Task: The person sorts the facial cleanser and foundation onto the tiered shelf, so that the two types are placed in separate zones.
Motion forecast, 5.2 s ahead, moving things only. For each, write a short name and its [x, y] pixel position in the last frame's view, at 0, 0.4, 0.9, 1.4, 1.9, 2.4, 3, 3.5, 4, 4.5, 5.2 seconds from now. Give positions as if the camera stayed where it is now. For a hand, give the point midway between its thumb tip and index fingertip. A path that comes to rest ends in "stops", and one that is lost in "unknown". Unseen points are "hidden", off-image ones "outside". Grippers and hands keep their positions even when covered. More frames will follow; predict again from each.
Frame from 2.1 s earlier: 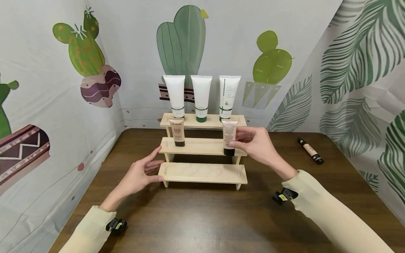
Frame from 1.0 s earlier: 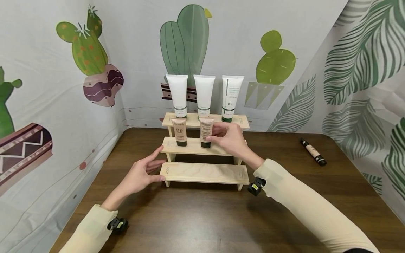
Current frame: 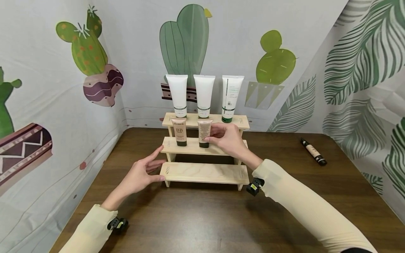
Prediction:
right hand: [205, 134] [205, 135] [206, 135] [206, 136] [217, 137] [237, 141] [267, 153] [287, 165] [311, 169] [324, 161] [319, 153]

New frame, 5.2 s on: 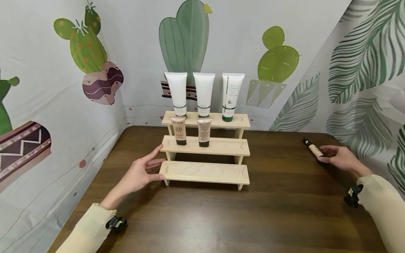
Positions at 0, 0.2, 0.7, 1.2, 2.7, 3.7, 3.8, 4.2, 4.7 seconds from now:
slim black tube with beige label: [315, 150] [314, 150] [309, 150] [306, 151] [290, 158] [289, 161] [288, 161] [287, 162] [285, 160]
right hand: [322, 153] [320, 153] [315, 153] [313, 155] [296, 161] [295, 165] stops

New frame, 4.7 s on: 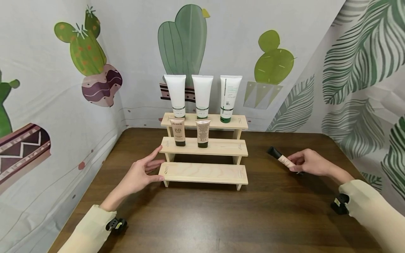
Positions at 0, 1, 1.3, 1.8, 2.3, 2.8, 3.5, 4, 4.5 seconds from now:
slim black tube with beige label: [282, 160] [276, 156] [273, 155] [270, 152] [266, 146] [252, 135] [230, 131] stops
right hand: [289, 165] [280, 162] [276, 161] [272, 159] [267, 153] [250, 143] [229, 137] stops

